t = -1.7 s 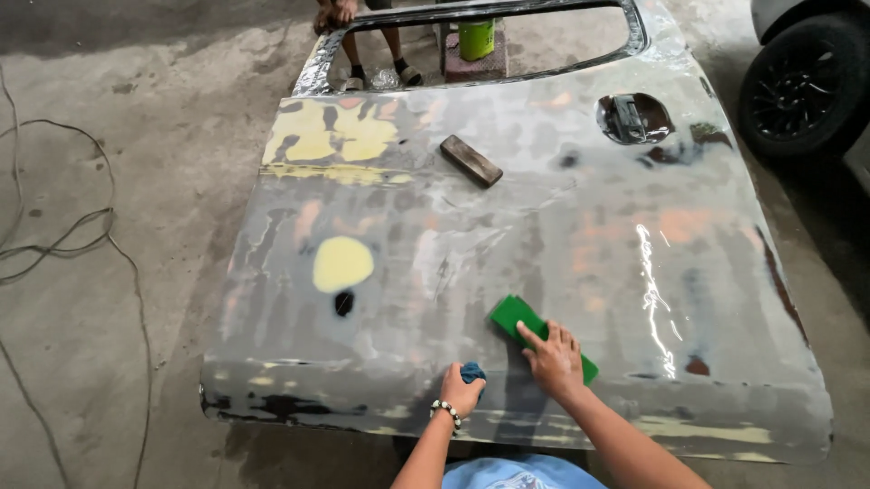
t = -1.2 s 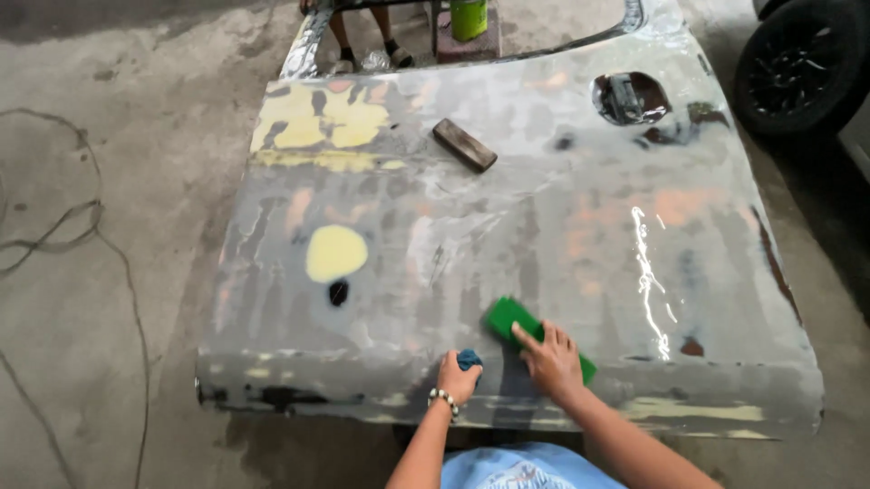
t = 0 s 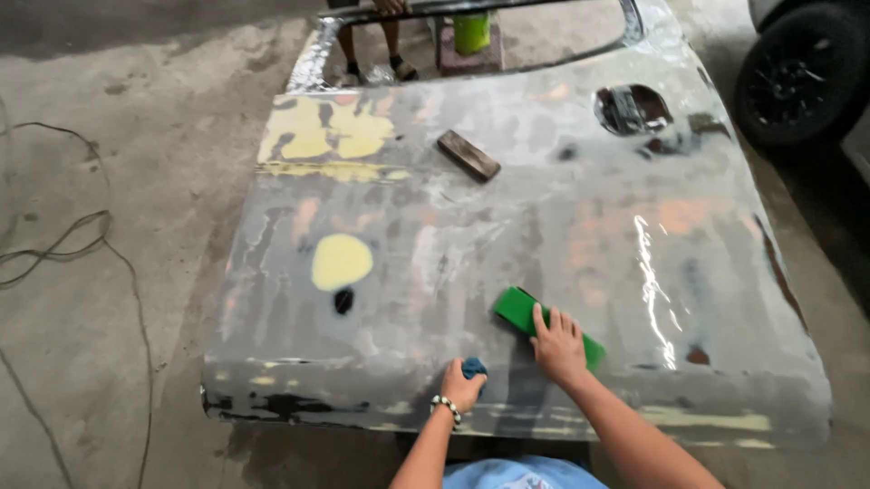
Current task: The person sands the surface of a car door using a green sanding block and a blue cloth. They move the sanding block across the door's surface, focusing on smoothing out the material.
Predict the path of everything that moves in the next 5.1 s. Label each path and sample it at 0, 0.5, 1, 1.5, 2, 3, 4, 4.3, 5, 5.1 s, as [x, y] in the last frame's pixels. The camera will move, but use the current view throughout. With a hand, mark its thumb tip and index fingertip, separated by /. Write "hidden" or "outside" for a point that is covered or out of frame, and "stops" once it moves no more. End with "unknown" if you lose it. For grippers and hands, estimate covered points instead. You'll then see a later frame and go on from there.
green sanding block: [548, 327] [552, 325] [544, 337] [543, 349] [542, 355] [547, 341] [553, 345] [553, 337] [554, 320] [553, 320]
blue cloth: [473, 369] [473, 367] [473, 370] [472, 370] [472, 372] [474, 366] [472, 368] [477, 365] [475, 328] [475, 330]
left hand: [484, 375]/[467, 364] [484, 374]/[466, 362] [483, 375]/[465, 363] [482, 375]/[465, 364] [483, 377]/[466, 367] [484, 374]/[467, 361] [481, 374]/[465, 363] [487, 372]/[474, 358] [481, 337]/[467, 297] [480, 339]/[468, 299]
right hand: [533, 340]/[537, 305] [546, 340]/[535, 305] [540, 355]/[526, 318] [536, 363]/[513, 332] [533, 372]/[510, 336] [536, 351]/[520, 317] [542, 360]/[523, 327] [545, 354]/[524, 320] [536, 344]/[524, 299] [528, 342]/[523, 295]

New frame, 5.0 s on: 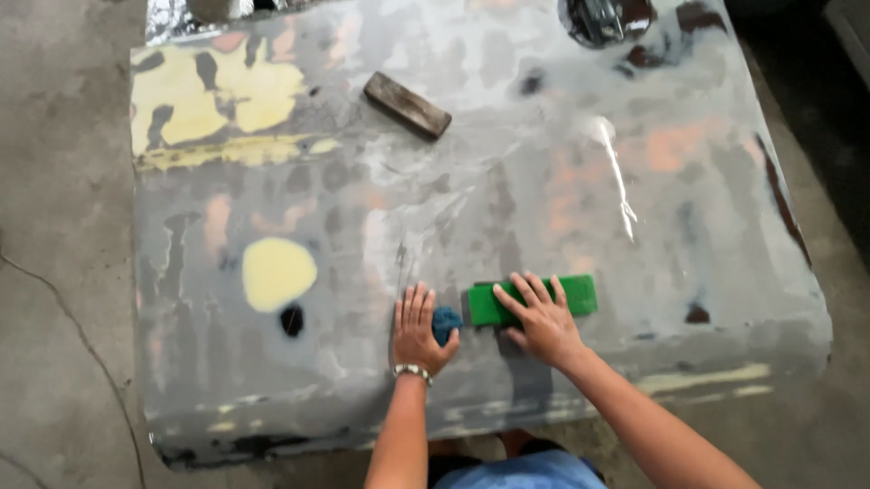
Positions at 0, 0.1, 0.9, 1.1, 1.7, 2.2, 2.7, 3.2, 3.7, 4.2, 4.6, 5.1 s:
green sanding block: [531, 300] [530, 303] [514, 214] [510, 220] [523, 323] [532, 337] [525, 290] [543, 330] [522, 283] [531, 306] [536, 317] [529, 291]
blue cloth: [446, 323] [446, 326] [448, 319] [448, 318] [447, 328] [449, 324] [450, 326] [458, 335] stops
left hand: [454, 331]/[430, 291] [453, 334]/[431, 293] [453, 327]/[430, 287] [453, 328]/[430, 287] [452, 335]/[430, 295] [452, 331]/[430, 293] [454, 332]/[434, 297] [468, 344]/[438, 320] stops
right hand: [515, 329]/[495, 283] [506, 330]/[493, 281] [481, 234]/[484, 190] [477, 237]/[480, 196] [491, 340]/[488, 291] [499, 355]/[500, 306] [490, 302]/[493, 254] [509, 349]/[508, 302] [487, 302]/[487, 251] [494, 325]/[488, 289] [499, 329]/[493, 289] [490, 304]/[488, 266]

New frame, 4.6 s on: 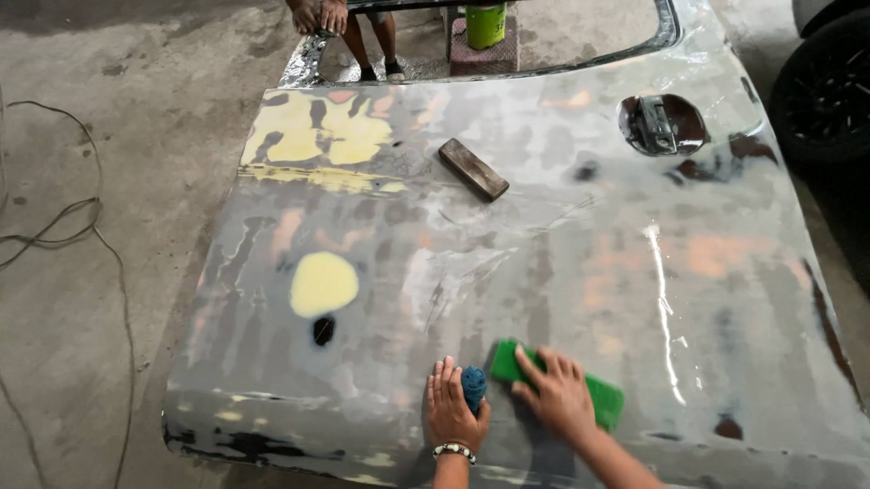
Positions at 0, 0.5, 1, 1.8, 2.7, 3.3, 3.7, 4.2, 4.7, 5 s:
green sanding block: [556, 384] [554, 357] [560, 415] [561, 403] [576, 367] [574, 395] [572, 327] [576, 365] [577, 370] [575, 361]
right hand: [516, 388]/[518, 346] [513, 361]/[518, 323] [518, 423]/[520, 380] [520, 413]/[520, 372] [538, 378]/[542, 327] [533, 410]/[536, 357] [529, 339]/[533, 296] [519, 387]/[529, 333] [517, 389]/[528, 335] [519, 373]/[533, 326]

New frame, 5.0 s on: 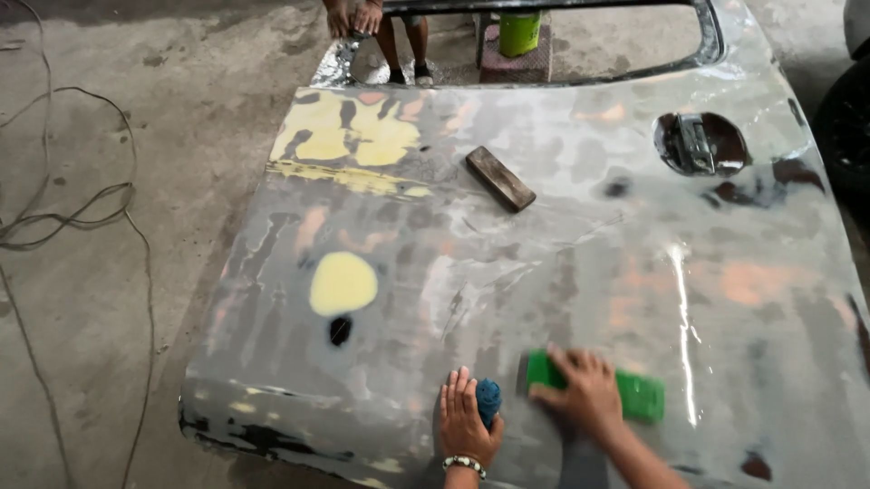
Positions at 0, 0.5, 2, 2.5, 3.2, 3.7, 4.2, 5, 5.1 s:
green sanding block: [594, 386] [599, 422] [593, 317] [592, 318] [590, 342] [587, 414] [587, 436] [593, 305] [590, 319]
right hand: [534, 394]/[551, 346] [534, 435]/[553, 383] [536, 321]/[556, 286] [561, 310]/[565, 280] [572, 358]/[560, 310] [568, 432]/[554, 376] [565, 458]/[554, 401] [568, 318]/[564, 273] [569, 334]/[563, 286]

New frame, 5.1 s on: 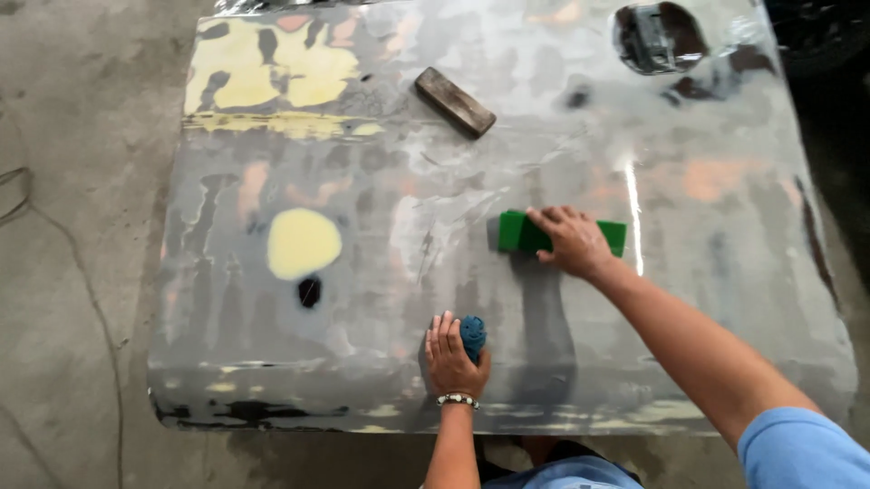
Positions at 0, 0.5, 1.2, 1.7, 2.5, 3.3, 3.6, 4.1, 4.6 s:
green sanding block: [561, 235] [566, 340] [571, 269] [569, 255] [587, 299] [591, 278] [606, 345] [622, 271] [626, 228]
blue cloth: [472, 334] [471, 338] [475, 346] [472, 344] [511, 324] [515, 317] [517, 317] [548, 307] [548, 301]
left hand: [481, 346]/[457, 318] [480, 348]/[456, 324] [486, 355]/[459, 328] [483, 356]/[458, 328] [519, 336]/[497, 309] [524, 328]/[499, 300] [524, 330]/[505, 302] [557, 313]/[533, 295] [558, 308]/[534, 290]
right hand: [542, 252]/[532, 206] [548, 361]/[534, 313] [551, 287]/[541, 241] [549, 270]/[541, 226] [565, 317]/[556, 270] [573, 302]/[561, 256] [588, 366]/[576, 318] [599, 289]/[592, 243] [604, 242]/[598, 199]

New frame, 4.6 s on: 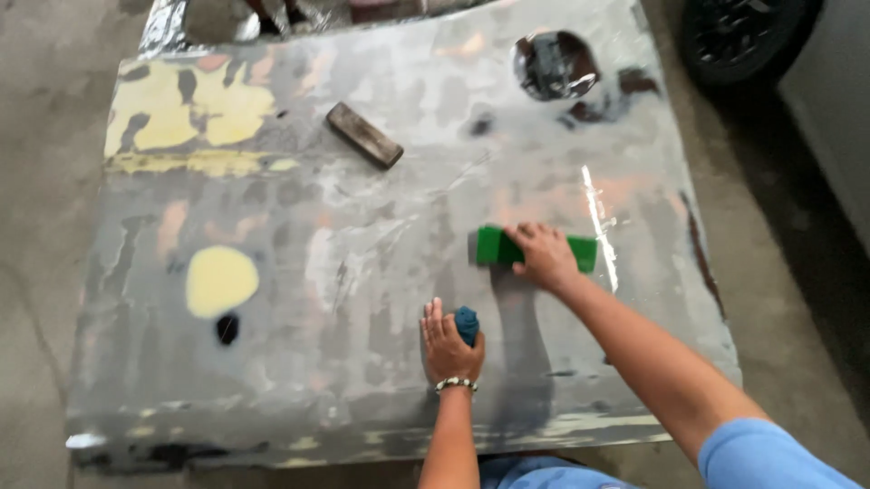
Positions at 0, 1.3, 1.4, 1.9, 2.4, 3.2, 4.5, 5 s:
green sanding block: [536, 250] [588, 227] [588, 219] [616, 326] [635, 308] [635, 235] [705, 198] [742, 301]
blue cloth: [466, 323] [499, 324] [499, 324] [507, 321] [549, 330] [566, 313] [663, 303] [663, 311]
left hand: [476, 329]/[452, 313] [508, 332]/[482, 305] [508, 333]/[479, 302] [514, 334]/[490, 301] [557, 338]/[538, 315] [575, 319]/[553, 297] [664, 313]/[653, 286] [673, 315]/[653, 295]
right hand: [517, 263]/[508, 222] [566, 245]/[559, 201] [564, 237]/[558, 193] [597, 349]/[585, 303] [614, 327]/[604, 280] [617, 254]/[605, 212] [676, 219]/[674, 172] [718, 322]/[709, 276]

